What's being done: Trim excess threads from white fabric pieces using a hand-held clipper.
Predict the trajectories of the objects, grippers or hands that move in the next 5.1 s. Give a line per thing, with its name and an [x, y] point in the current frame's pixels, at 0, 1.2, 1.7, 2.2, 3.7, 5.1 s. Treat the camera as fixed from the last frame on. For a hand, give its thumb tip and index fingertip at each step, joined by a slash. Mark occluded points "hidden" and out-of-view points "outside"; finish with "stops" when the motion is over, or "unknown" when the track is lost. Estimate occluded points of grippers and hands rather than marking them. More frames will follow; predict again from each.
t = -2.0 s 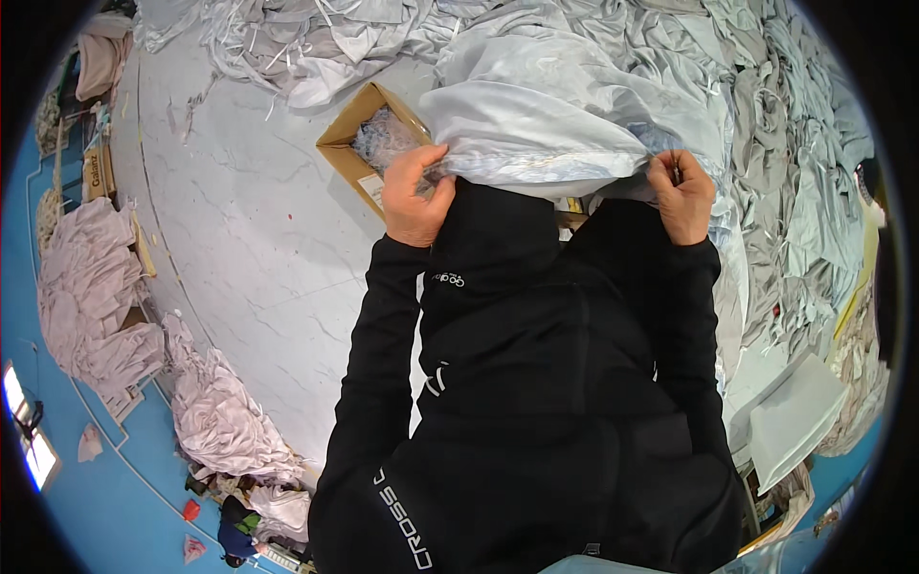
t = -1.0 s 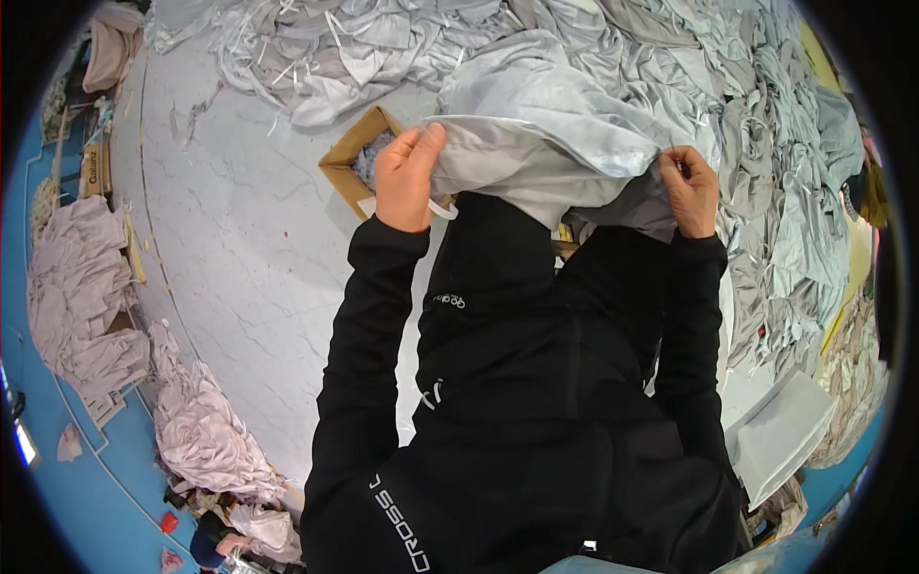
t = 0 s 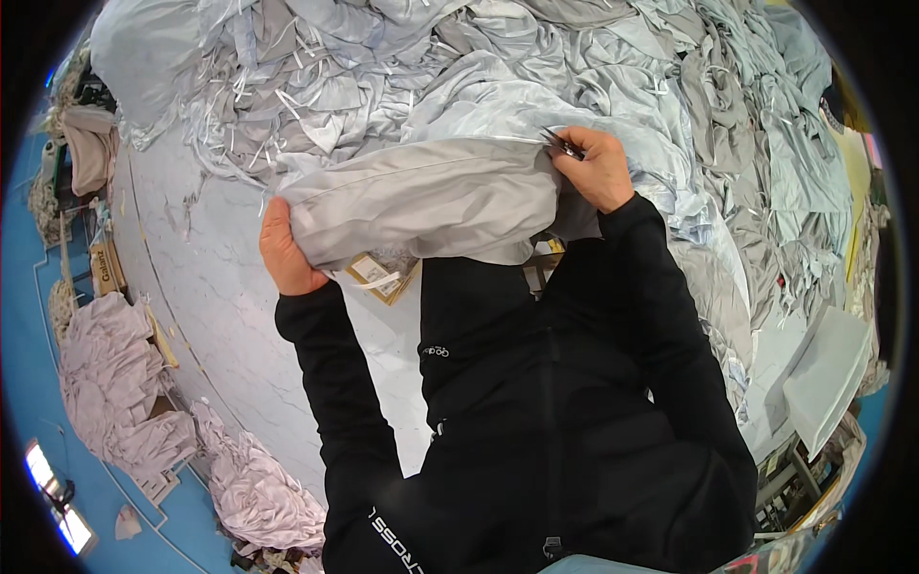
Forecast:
pale blue-white and grey fabric piece: [503, 158] [518, 155] [516, 150] [513, 146] [501, 146] [480, 137]
small black thread clipper: [566, 145] [568, 163] [565, 168] [506, 181] [476, 185] [486, 166]
left hand: [278, 199]/[298, 186] [458, 188]/[451, 173] [447, 191]/[440, 192] [448, 190]/[436, 184] [436, 192]/[430, 194] [435, 189]/[433, 185]
right hand: [555, 154]/[555, 144] [548, 169]/[552, 170] [542, 171]/[546, 139] [499, 192]/[499, 168] [483, 197]/[479, 175] [477, 175]/[480, 153]

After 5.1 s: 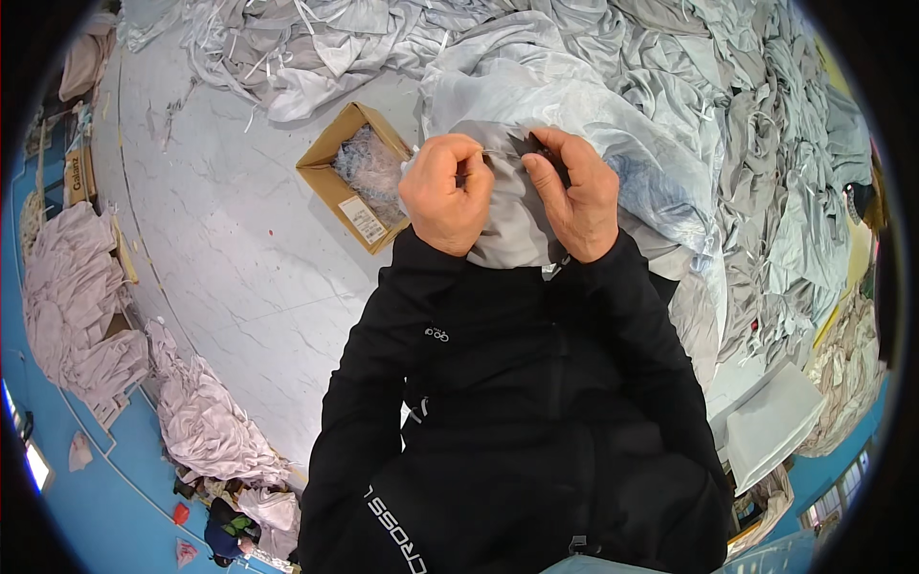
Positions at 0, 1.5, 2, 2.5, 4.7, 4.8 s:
small black thread clipper: [543, 149] [519, 156] [515, 158] [515, 156] [510, 170] [513, 167]
left hand: [474, 156]/[476, 152] [478, 164]/[476, 160] [477, 164]/[473, 158] [498, 159]/[489, 140] [491, 171]/[484, 174] [486, 168]/[480, 170]
right hand: [531, 156]/[540, 133] [517, 168]/[530, 143] [516, 171]/[526, 145] [517, 171]/[528, 144] [524, 183]/[527, 160] [526, 183]/[529, 159]

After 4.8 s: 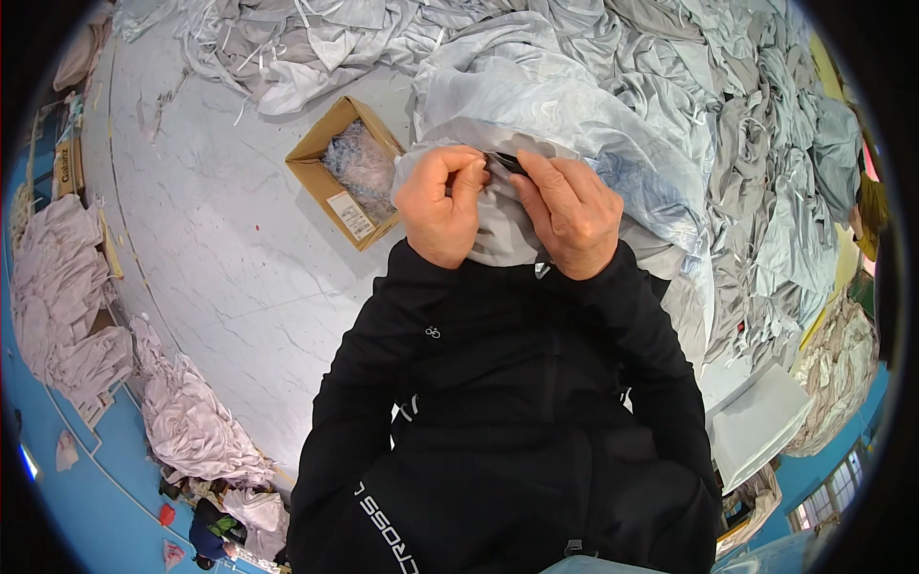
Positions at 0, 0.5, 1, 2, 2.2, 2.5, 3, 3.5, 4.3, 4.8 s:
pale blue-white and grey fabric piece: [538, 118] [534, 116] [531, 117] [531, 117] [534, 119] [543, 124] [545, 130] [549, 132] [538, 138] [554, 138]
small black thread clipper: [510, 162] [493, 160] [487, 158] [493, 159] [570, 149] [591, 164] [609, 156] [616, 160] [597, 145] [608, 139]
left hand: [482, 163]/[476, 165] [461, 156]/[457, 160] [465, 157]/[461, 163] [457, 157]/[453, 163] [368, 152]/[365, 152] [363, 172]/[338, 145] [517, 181]/[481, 117] [470, 121]/[466, 108] [363, 124]/[354, 131] [502, 147]/[504, 111]
right hand: [522, 178]/[527, 154] [506, 177]/[507, 152] [502, 174]/[501, 150] [509, 173]/[510, 151] [562, 161]/[568, 138] [566, 170]/[577, 147] [578, 158]/[589, 167] [589, 162]/[593, 173] [565, 163]/[565, 148] [576, 148]/[575, 137]

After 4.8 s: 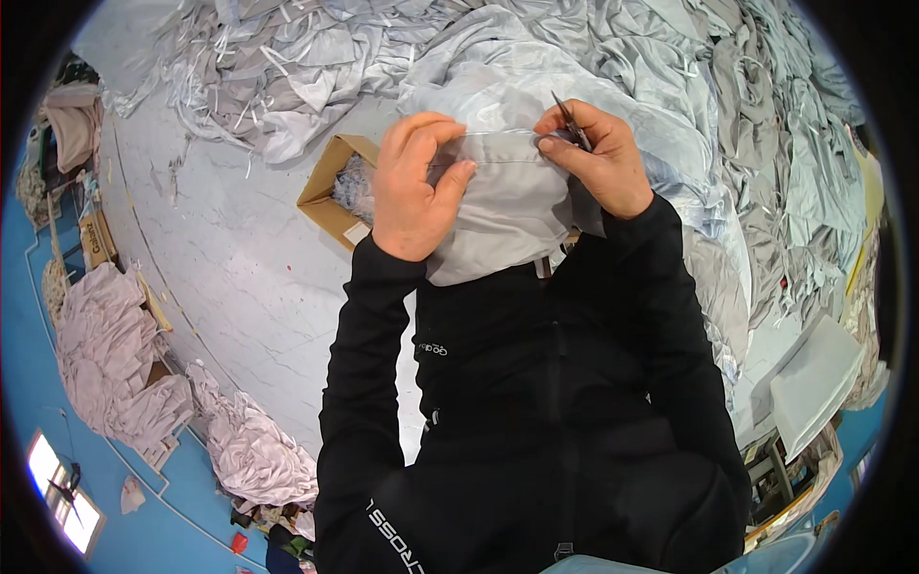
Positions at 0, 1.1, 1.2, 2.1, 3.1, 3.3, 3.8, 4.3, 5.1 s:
pale blue-white and grey fabric piece: [517, 141] [542, 178] [546, 176] [560, 170] [615, 172] [616, 174] [623, 165] [628, 171] [654, 183]
small black thread clipper: [573, 126] [701, 201] [722, 209] [713, 245] [712, 266] [709, 262] [698, 255] [681, 258] [671, 267]
left hand: [466, 164]/[456, 130] [253, 215]/[253, 219] [242, 224]/[242, 229] [543, 279]/[555, 263] [440, 176]/[470, 154] [419, 172]/[450, 147] [371, 136]/[405, 113] [561, 198]/[559, 191] [661, 247]/[673, 239]
right hand: [541, 146]/[538, 134] [677, 213]/[680, 201] [701, 212]/[706, 197] [705, 237]/[713, 225] [703, 248]/[715, 248] [703, 253]/[713, 249] [695, 258]/[706, 250] [676, 261]/[690, 252] [661, 266]/[677, 261]

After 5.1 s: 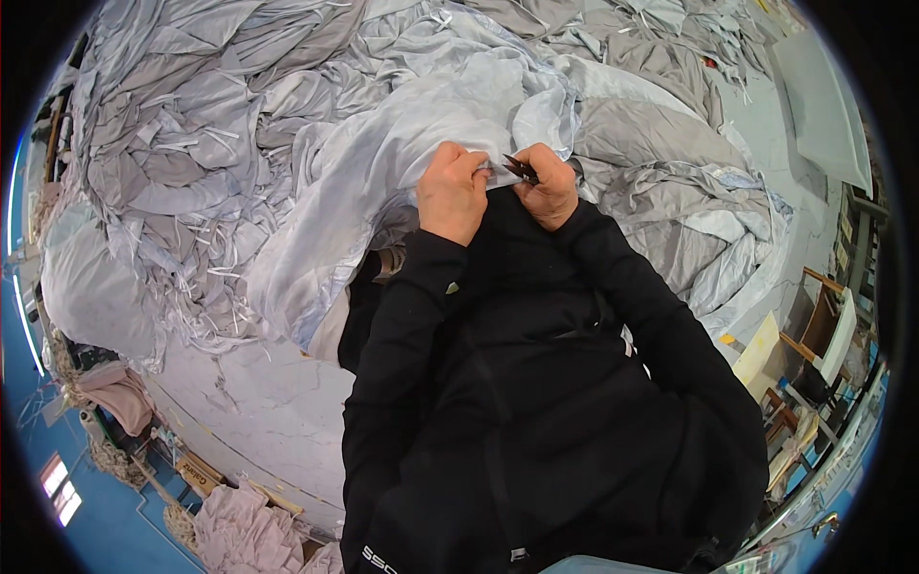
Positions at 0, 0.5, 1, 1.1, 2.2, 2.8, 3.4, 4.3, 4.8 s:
pale blue-white and grey fabric piece: [416, 143] [418, 140] [418, 143] [417, 144] [382, 168] [368, 189] [380, 166] [360, 166] [382, 161]
small black thread clipper: [523, 169] [530, 175] [531, 171] [532, 169] [510, 173] [467, 194] [471, 169] [479, 170] [484, 185]
left hand: [482, 169]/[482, 154] [470, 166]/[467, 168] [464, 168]/[462, 170] [452, 177]/[452, 181] [387, 202]/[390, 201] [388, 232]/[384, 228] [329, 248]/[327, 241] [245, 318]/[251, 306] [439, 182]/[454, 186]
right hand: [519, 177]/[515, 161] [514, 182]/[517, 162] [516, 177]/[519, 157] [516, 175]/[519, 156] [487, 194]/[490, 152] [458, 207]/[448, 175] [486, 171]/[462, 152] [484, 168]/[467, 154] [491, 182]/[476, 165]

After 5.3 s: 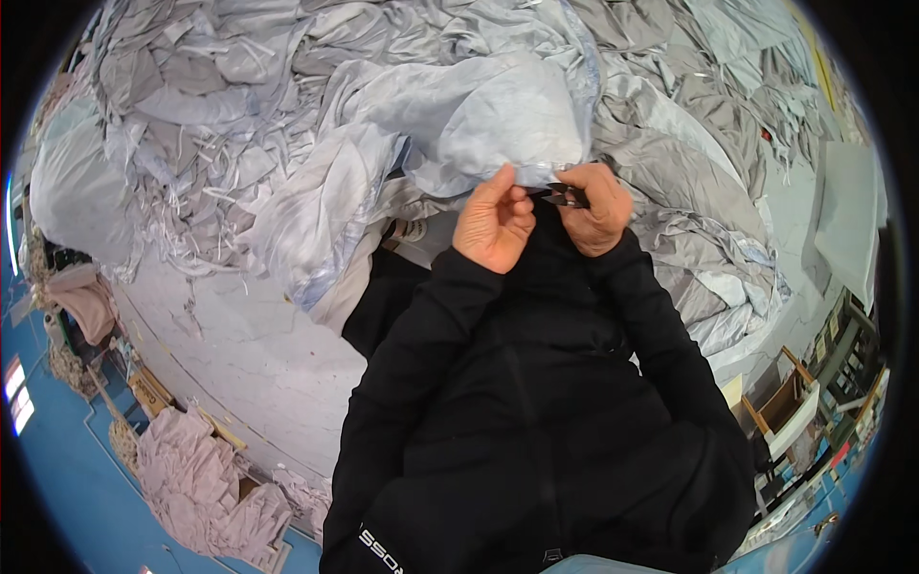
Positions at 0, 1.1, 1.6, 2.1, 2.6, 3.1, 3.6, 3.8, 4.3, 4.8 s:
pale blue-white and grey fabric piece: [452, 136] [457, 129] [446, 145] [436, 133] [462, 125] [499, 101] [496, 101] [493, 103] [475, 121] [471, 115]
small black thread clipper: [566, 195] [647, 127] [596, 172] [642, 160] [621, 172] [575, 205] [552, 149] [578, 127] [599, 153] [570, 163]
left hand: [503, 170]/[501, 180] [262, 258]/[265, 217] [263, 227]/[269, 206] [269, 227]/[275, 205] [229, 231]/[235, 216] [525, 180]/[540, 131] [470, 172]/[482, 143] [410, 165]/[415, 137] [368, 181]/[376, 153] [393, 181]/[394, 160]
right hand: [567, 184]/[564, 170] [632, 118]/[634, 97] [593, 172]/[589, 152] [637, 151]/[634, 134] [615, 168]/[618, 149] [578, 197]/[574, 177] [554, 152]/[557, 133] [574, 128]/[576, 110] [594, 151]/[598, 141] [566, 162]/[563, 135]

